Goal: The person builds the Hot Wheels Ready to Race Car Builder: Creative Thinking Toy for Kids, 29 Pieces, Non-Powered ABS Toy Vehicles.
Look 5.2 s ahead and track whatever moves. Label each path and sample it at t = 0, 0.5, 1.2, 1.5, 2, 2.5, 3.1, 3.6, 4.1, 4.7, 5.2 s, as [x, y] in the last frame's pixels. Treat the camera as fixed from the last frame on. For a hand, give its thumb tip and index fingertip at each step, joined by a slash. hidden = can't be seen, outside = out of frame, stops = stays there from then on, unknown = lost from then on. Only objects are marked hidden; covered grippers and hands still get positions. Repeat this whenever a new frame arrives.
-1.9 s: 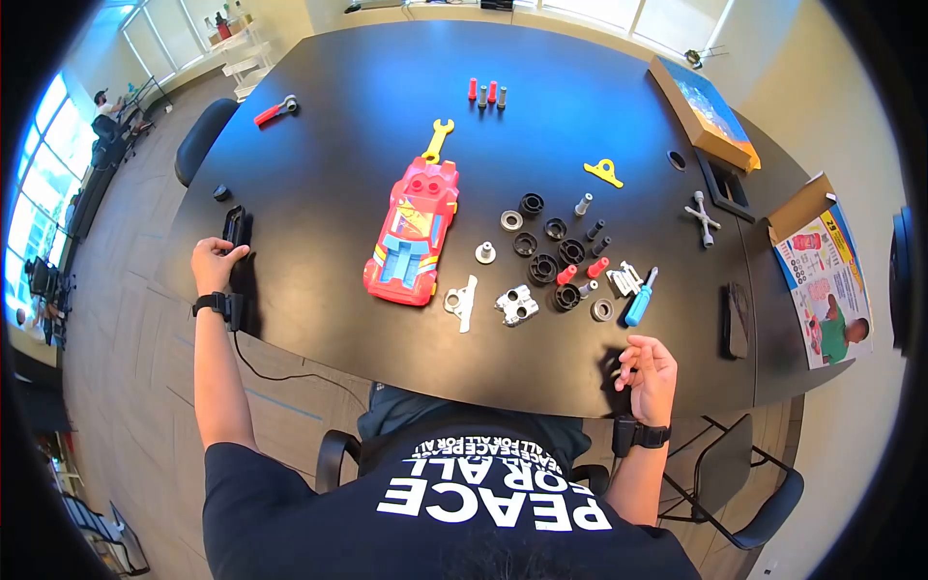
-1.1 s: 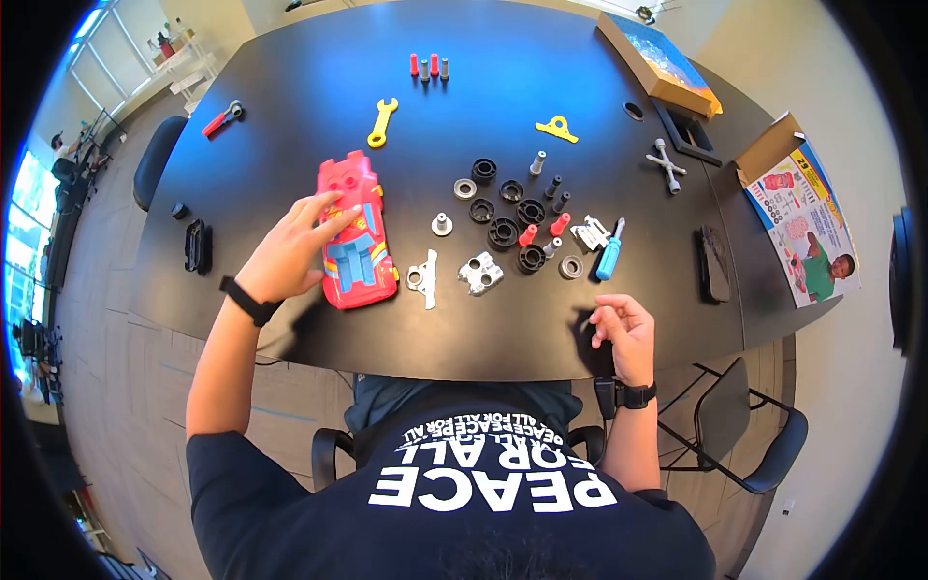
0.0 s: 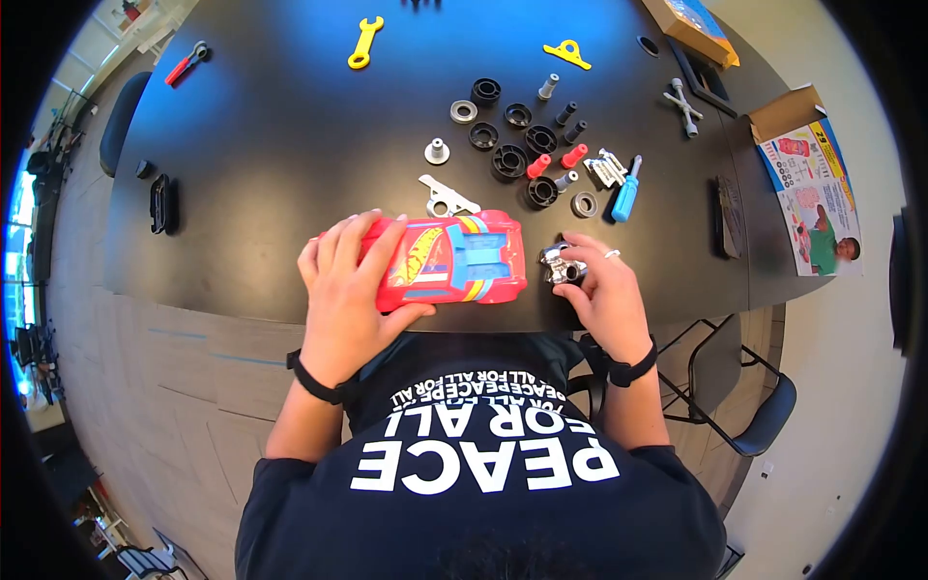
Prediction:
red toy car body: [435, 261] [463, 255] [480, 265] [492, 267] [481, 270] [481, 272] [495, 269] [483, 277] [468, 290] [479, 289] [483, 288]
chrome engine block with two holes: [561, 264] [471, 320] [445, 276] stops
red plastic screw: [538, 167] [538, 167] [538, 167] [538, 167] [557, 161] [438, 250] [444, 251] [443, 252] hidden hidden hidden
blue toy screwdriver: [626, 193] [626, 193] [626, 193] [626, 193] [626, 193] [626, 193] [634, 194] [539, 226] [464, 235] [452, 243] [470, 229]
left hand: [426, 308]/[399, 217] [477, 351]/[477, 286] [446, 312]/[427, 241] [453, 325]/[437, 228] [445, 319]/[420, 225] [435, 266]/[433, 232] [442, 267]/[446, 236] [442, 262]/[441, 206] [449, 265]/[451, 225] [451, 260]/[458, 205] [450, 257]/[459, 217]
right hand: [559, 286]/[567, 256] [470, 351]/[485, 296] [520, 297]/[522, 248] [575, 197]/[578, 162] [574, 175]/[577, 158] [543, 250]/[546, 234] [611, 217]/[627, 197] [573, 231]/[557, 205] [476, 250]/[447, 203] [433, 275]/[417, 202] [439, 240]/[438, 185]

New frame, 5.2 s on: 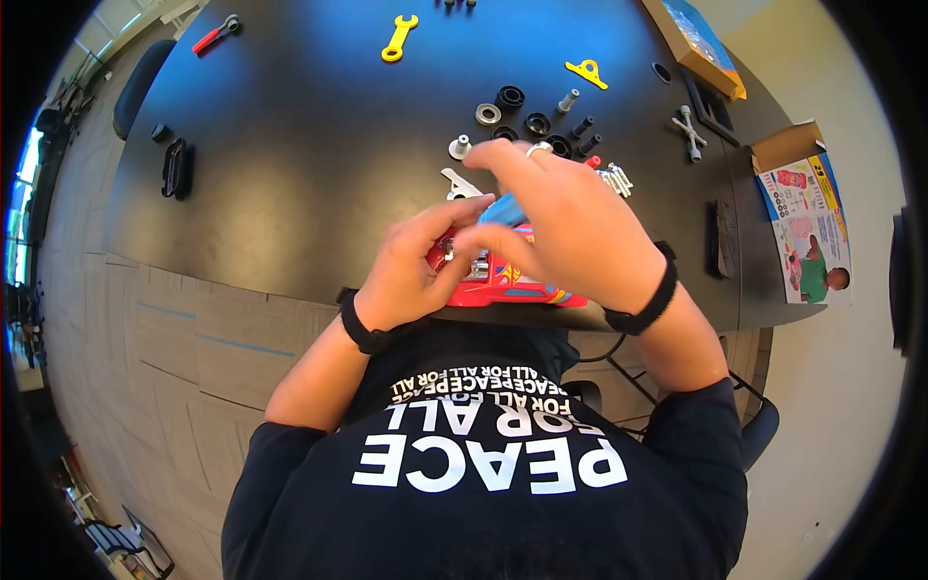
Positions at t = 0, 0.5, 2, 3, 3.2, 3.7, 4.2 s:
red toy car body: [500, 275] [497, 279] [504, 269] [477, 279] [493, 286] stops
red plastic screw: [592, 162] [592, 162] [466, 262] hidden hidden hidden hidden
blue toy screwdriver: [502, 213] [497, 229] [545, 238] [498, 268] [484, 266] [505, 254] [486, 265]
left hand: [471, 244]/[485, 207] [468, 247]/[486, 205] [470, 278]/[474, 236] [488, 281]/[490, 240] [478, 273]/[480, 238] [487, 276]/[497, 233] [471, 271]/[488, 235]
right hand: [472, 220]/[478, 169] [470, 248]/[473, 207] [515, 257]/[516, 214] [489, 288]/[492, 233] [482, 313]/[492, 247] [490, 265]/[477, 213] [491, 289]/[481, 242]

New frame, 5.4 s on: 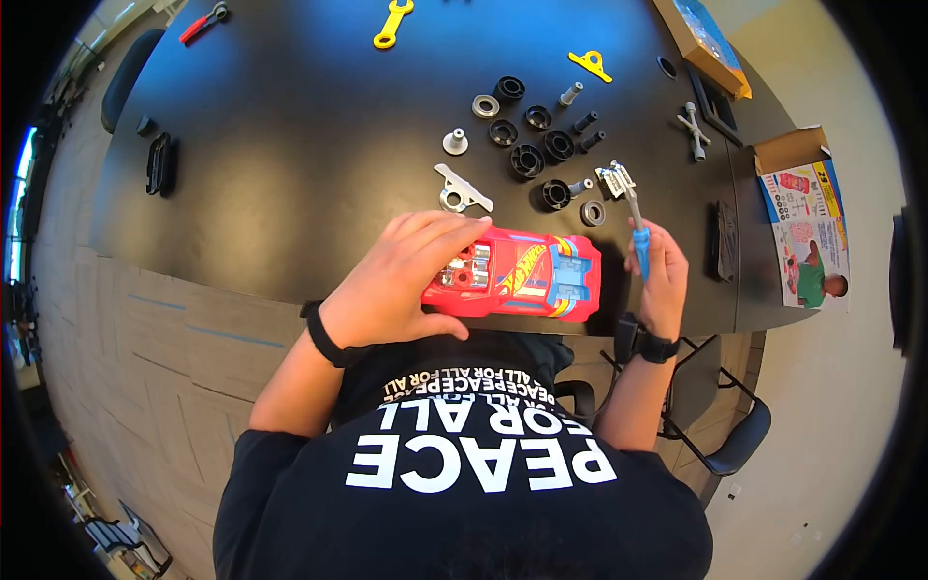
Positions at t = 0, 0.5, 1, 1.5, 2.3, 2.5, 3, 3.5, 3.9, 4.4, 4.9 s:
red toy car body: [508, 274] [502, 263] [489, 255] [478, 245] [465, 234] [464, 236] [454, 241] [468, 259] [462, 248] [457, 218] [462, 239]
chrome engine block with two holes: [467, 267] [467, 267] [467, 267] [467, 267] [467, 267] [467, 267] [394, 242] [407, 258] [401, 234] stops
red plastic screw: [460, 275] [460, 275] [460, 275] hidden hidden hidden [392, 239] [400, 249] [402, 220] [405, 179] [396, 200]
blue toy screwdriver: [639, 244] [646, 255] [642, 215] [651, 226] [653, 215] [643, 224] [657, 207] [632, 208] stops
black toy wheel: [525, 162] [525, 162] [525, 162] [525, 162] [525, 162] [525, 162] [525, 162] [525, 162] [524, 164] [459, 248] [432, 277]
left hand: [460, 323]/[486, 221] [440, 307]/[469, 213] [432, 298]/[458, 209] [413, 281]/[444, 207] [405, 293]/[436, 196] [384, 292]/[441, 201] [379, 300]/[401, 208] [386, 299]/[412, 227] [404, 303]/[395, 211] [428, 273]/[408, 208] [416, 283]/[400, 227]
right hand: [638, 232]/[628, 222] [619, 243]/[617, 257] [608, 190]/[620, 215] [623, 205]/[627, 208] [627, 197]/[629, 186] [612, 208]/[618, 193] [643, 208]/[652, 190] [636, 192]/[653, 174] [533, 183]/[528, 137] [477, 276]/[458, 203] [504, 237]/[513, 186]

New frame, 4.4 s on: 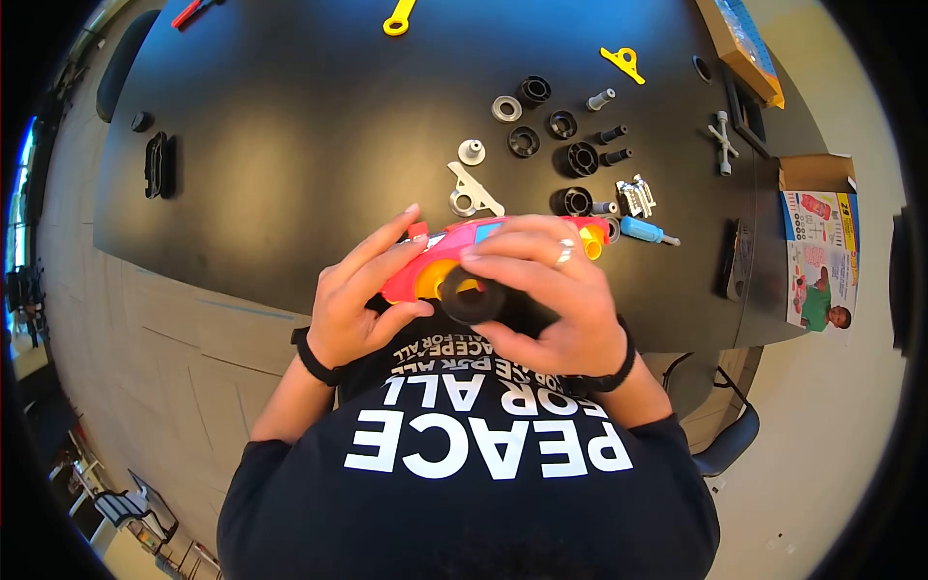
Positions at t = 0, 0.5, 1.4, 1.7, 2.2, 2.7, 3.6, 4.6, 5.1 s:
red toy car body: [471, 249] [475, 267] [426, 285] [428, 286] [453, 274] [442, 261] [452, 256] stops
chrome engine block with two holes: [419, 261] [411, 256] [350, 262] [346, 264] [374, 253] hidden hidden hidden hidden
red plastic screw: [418, 231] [409, 243] [351, 252] [349, 254] [375, 241] stops
black toy wheel: [471, 294] [443, 301] [368, 315] [372, 316] [404, 302] [422, 295] stops
black ring hubcap: [523, 142] [523, 142] [523, 142] [520, 148] [550, 202] [463, 288] [420, 300] stops
left hand: [439, 305]/[420, 236] [427, 308]/[412, 254] [356, 305]/[347, 264] [377, 341]/[350, 265] [412, 336]/[380, 250] [426, 321]/[388, 247] [433, 311]/[389, 245] [422, 308]/[388, 248] [430, 307]/[387, 248]
right hand: [487, 321]/[474, 260] [518, 287]/[532, 240] [542, 177]/[544, 129] [519, 168]/[519, 122] [552, 225]/[543, 164] [446, 324]/[430, 252] [428, 321]/[413, 273] [430, 335]/[410, 273] [424, 324]/[417, 274]

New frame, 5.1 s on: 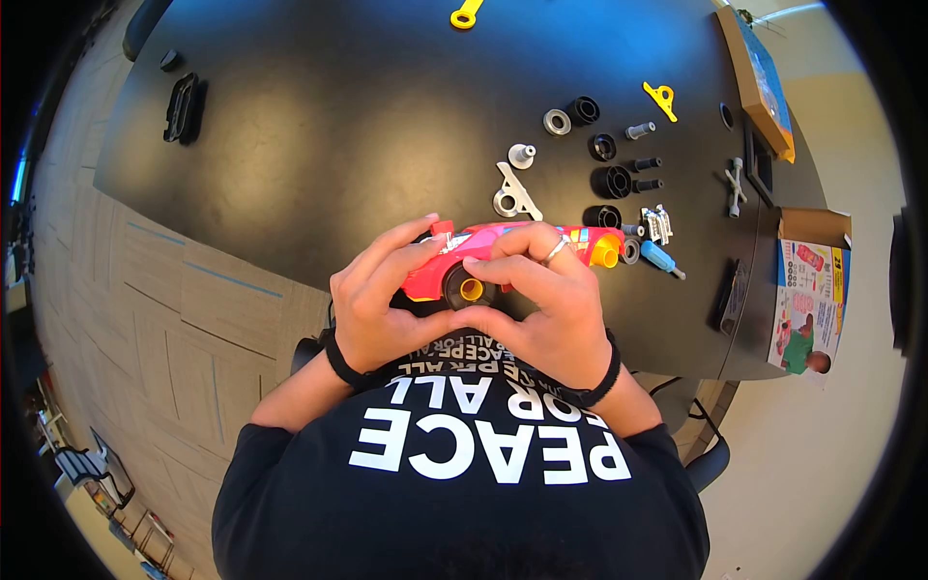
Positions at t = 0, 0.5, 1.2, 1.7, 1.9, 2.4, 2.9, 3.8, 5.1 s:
red toy car body: [502, 254] [519, 260] [504, 251] [504, 255] [499, 255] [512, 254] [521, 251] [503, 251] [476, 257]
chrome engine block with two holes: hidden [451, 236] [443, 231] [438, 228] [431, 230] [447, 227] hidden hidden hidden
red plastic screw: [441, 228] [448, 222] [456, 215] [434, 215] [428, 216] [444, 214] [457, 222] [447, 223] hidden
blue toy screwdriver: [660, 258] [660, 258] [608, 287] [706, 249] [682, 246] [670, 191] [615, 300] [574, 317] [501, 301]
black toy wheel: [467, 286] [463, 283] [474, 275] [455, 274] [444, 276] [461, 273] [462, 280] [464, 282] [460, 287]
black ring hubcap: [471, 289] [467, 286] [476, 277] [455, 277] [444, 279] [461, 276] [464, 284] [467, 286] hidden
black plastic screw: [647, 184] [647, 184] [647, 184] [647, 184] [647, 184] [642, 186] [512, 281] [473, 282] hidden
left hand: [470, 299]/[443, 233] [474, 311]/[449, 229] [477, 304]/[456, 222] [448, 298]/[434, 222] [431, 281]/[426, 222] [443, 278]/[438, 216] [473, 308]/[471, 253] [481, 316]/[478, 259] [501, 303]/[478, 173]
right hand: [467, 315]/[474, 264] [672, 257]/[691, 237] [587, 304]/[629, 243] [695, 244]/[706, 203] [653, 228]/[670, 220] [647, 179]/[663, 175] [535, 304]/[556, 277] [549, 346]/[592, 274] [490, 330]/[527, 261]

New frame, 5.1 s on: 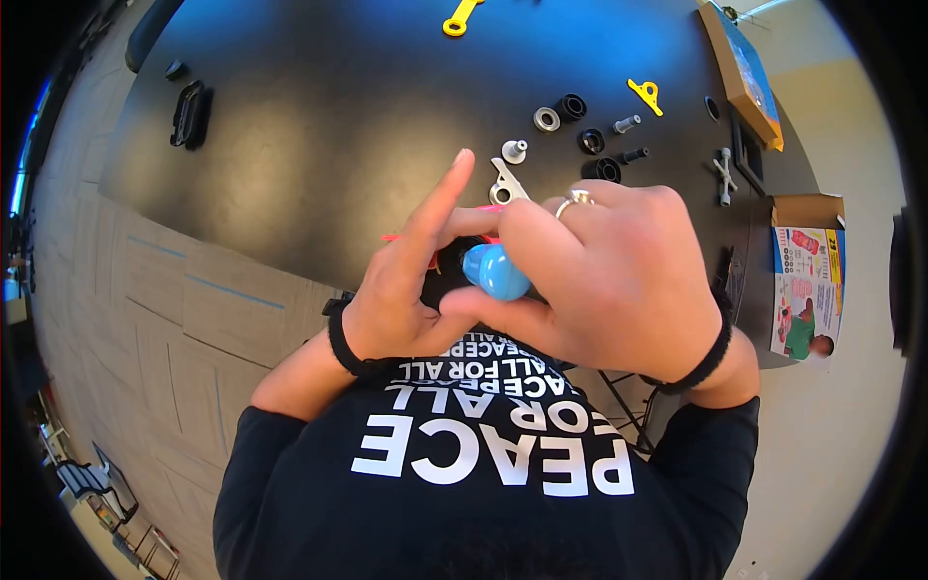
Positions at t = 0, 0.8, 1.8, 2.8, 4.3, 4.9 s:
red toy car body: [471, 232] [521, 238] [480, 233] [460, 226] [447, 217] [435, 213]
chrome engine block with two holes: hidden hidden hidden [401, 191] [388, 176] [384, 175]
red plastic screw: hidden [449, 202] [417, 181] [413, 181] [400, 165] [397, 165]
blue toy screwdriver: [496, 271] [673, 218] [599, 235] [618, 273] [622, 262] [581, 256]
black toy wheel: [457, 261] hidden hidden [399, 233] [382, 217] [381, 217]
black toy wheel: [598, 207] [598, 207] [596, 209] [551, 264] [533, 255] [534, 256]
black ring hubcap: hidden hidden hidden [397, 237] [379, 219] [379, 219]
black plastic screw: hidden hidden hidden [416, 230] [395, 212] [392, 212]
gray ring hubcap: [623, 239] [623, 239] [623, 239] [623, 239] [572, 262] [537, 259]
left hand: [497, 278]/[469, 153] [490, 279]/[515, 185] [409, 266]/[444, 209] [531, 292]/[552, 243] [514, 275]/[529, 223] [514, 277]/[533, 210]
right hand: [487, 300]/[518, 230] [687, 209]/[700, 172] [590, 232]/[600, 203] [578, 271]/[571, 237] [579, 255]/[580, 237] [542, 244]/[537, 231]

